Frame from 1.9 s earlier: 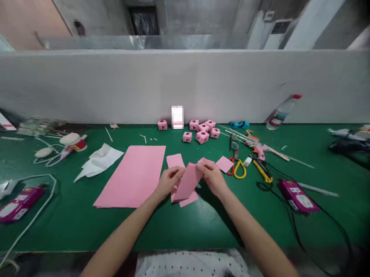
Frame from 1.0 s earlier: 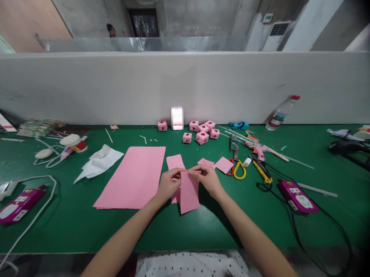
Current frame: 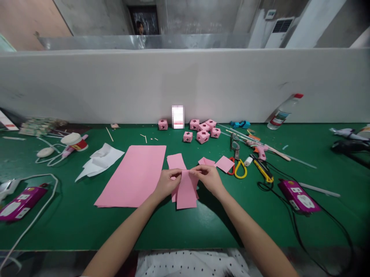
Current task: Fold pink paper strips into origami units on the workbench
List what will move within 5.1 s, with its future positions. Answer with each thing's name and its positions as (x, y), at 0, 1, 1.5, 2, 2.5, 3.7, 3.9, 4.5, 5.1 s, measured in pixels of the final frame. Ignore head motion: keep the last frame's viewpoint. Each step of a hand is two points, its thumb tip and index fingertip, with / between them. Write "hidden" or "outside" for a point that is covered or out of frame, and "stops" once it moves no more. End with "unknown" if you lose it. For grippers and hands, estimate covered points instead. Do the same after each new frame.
pink paper strip: (186, 189) (184, 195) (185, 195) (184, 193) (186, 193) (184, 191) (183, 196) (183, 193) (184, 189)
left hand: (183, 174)/(188, 173) (186, 177)/(189, 177) (186, 177)/(190, 177) (187, 176)/(188, 176) (188, 179)/(190, 180) (187, 179)/(190, 175) (190, 183)/(191, 179) (190, 182)/(192, 178) (186, 180)/(188, 174)

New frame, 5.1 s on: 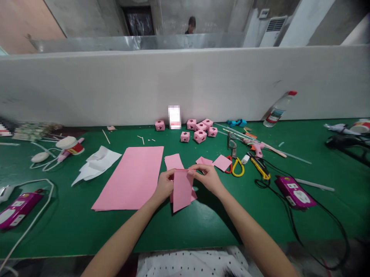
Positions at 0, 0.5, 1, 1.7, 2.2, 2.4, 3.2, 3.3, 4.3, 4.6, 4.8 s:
pink paper strip: (182, 189) (181, 188) (181, 186) (185, 187) (185, 190) (185, 190) (189, 191) (188, 191) (189, 188) (190, 186) (192, 188)
left hand: (184, 180)/(186, 174) (184, 178)/(185, 171) (185, 178)/(184, 171) (185, 179)/(187, 172) (180, 170)/(180, 173) (181, 170)/(179, 175) stops
right hand: (189, 172)/(187, 171) (188, 172)/(187, 169) (191, 170)/(188, 167) (192, 167)/(191, 168) (190, 168)/(191, 171) (189, 169)/(190, 172) (188, 172)/(187, 174) (188, 172)/(187, 174) (197, 165)/(197, 167) (192, 167)/(191, 166) (188, 172)/(187, 173)

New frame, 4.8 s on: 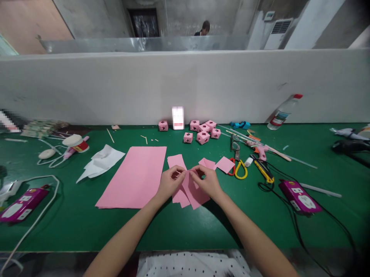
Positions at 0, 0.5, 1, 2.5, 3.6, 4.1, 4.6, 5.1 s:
pink paper strip: (195, 189) (195, 189) (195, 187) (189, 189) (189, 192) (186, 190) (188, 194) (189, 191)
right hand: (191, 173)/(190, 174) (193, 171)/(191, 173) (195, 167)/(195, 167) (191, 172)/(190, 173) (190, 172)/(188, 172) (198, 169)/(196, 170) (190, 176)/(187, 177) (197, 169)/(194, 167)

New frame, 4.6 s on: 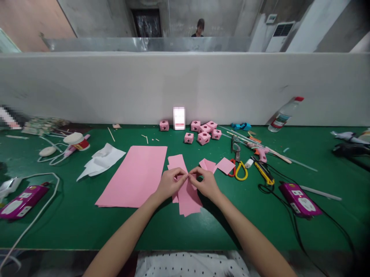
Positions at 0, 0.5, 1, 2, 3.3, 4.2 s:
torn-off pink paper piece: (191, 199) (192, 198) (188, 209) stops
right hand: (190, 176)/(188, 177) (198, 169)/(195, 167) (189, 177)/(187, 179) (194, 170)/(191, 171) (197, 170)/(194, 169) (191, 175)/(189, 177)

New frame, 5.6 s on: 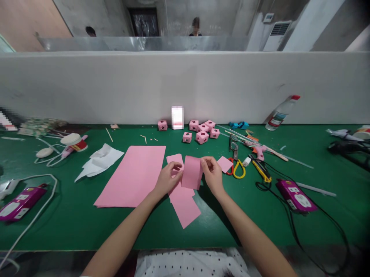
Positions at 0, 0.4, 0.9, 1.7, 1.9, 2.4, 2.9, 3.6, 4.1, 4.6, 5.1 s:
pink paper strip: (192, 172) (193, 179) (184, 168) (183, 181) (182, 184) (183, 187) (185, 187) (187, 189) (186, 189) (185, 186) (191, 189)
left hand: (180, 171)/(182, 167) (181, 169)/(181, 163) (184, 171)/(184, 170) (182, 171)/(183, 168) (178, 168)/(183, 165) (184, 170)/(184, 170) (186, 173)/(184, 177) (184, 172)/(183, 176) (186, 173)/(184, 178) (183, 170)/(182, 173) (180, 175)/(181, 177)
right hand: (203, 161)/(201, 162) (198, 164)/(199, 158) (189, 172)/(187, 163) (192, 171)/(186, 168) (194, 172)/(186, 168) (188, 173)/(188, 169) (189, 173)/(187, 173) (198, 168)/(197, 169) (191, 173)/(188, 174) (189, 170)/(188, 169) (190, 171)/(188, 174)

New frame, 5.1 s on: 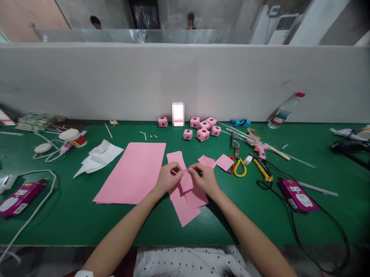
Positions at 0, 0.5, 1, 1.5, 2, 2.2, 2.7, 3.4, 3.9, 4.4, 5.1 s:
pink paper strip: (191, 186) (188, 181) (190, 185) (188, 183) (189, 187) (191, 185) (189, 184) (189, 185) (190, 186) (193, 173) (187, 181)
left hand: (180, 172)/(181, 174) (181, 166)/(182, 168) (185, 170)/(185, 175) (182, 167)/(182, 172) (182, 173)/(182, 175) (178, 173)/(180, 175) (182, 171)/(183, 173) (181, 171)/(183, 174) (181, 173)/(183, 175) (183, 172)/(186, 168) (176, 174)/(185, 168)
right hand: (190, 169)/(188, 172) (193, 165)/(192, 167) (191, 171)/(189, 172) (193, 165)/(191, 165) (188, 171)/(186, 173) (193, 167)/(191, 170) (190, 170)/(187, 171) (193, 166)/(193, 163) (190, 171)/(188, 173) (203, 158)/(202, 160) (190, 172)/(186, 165)

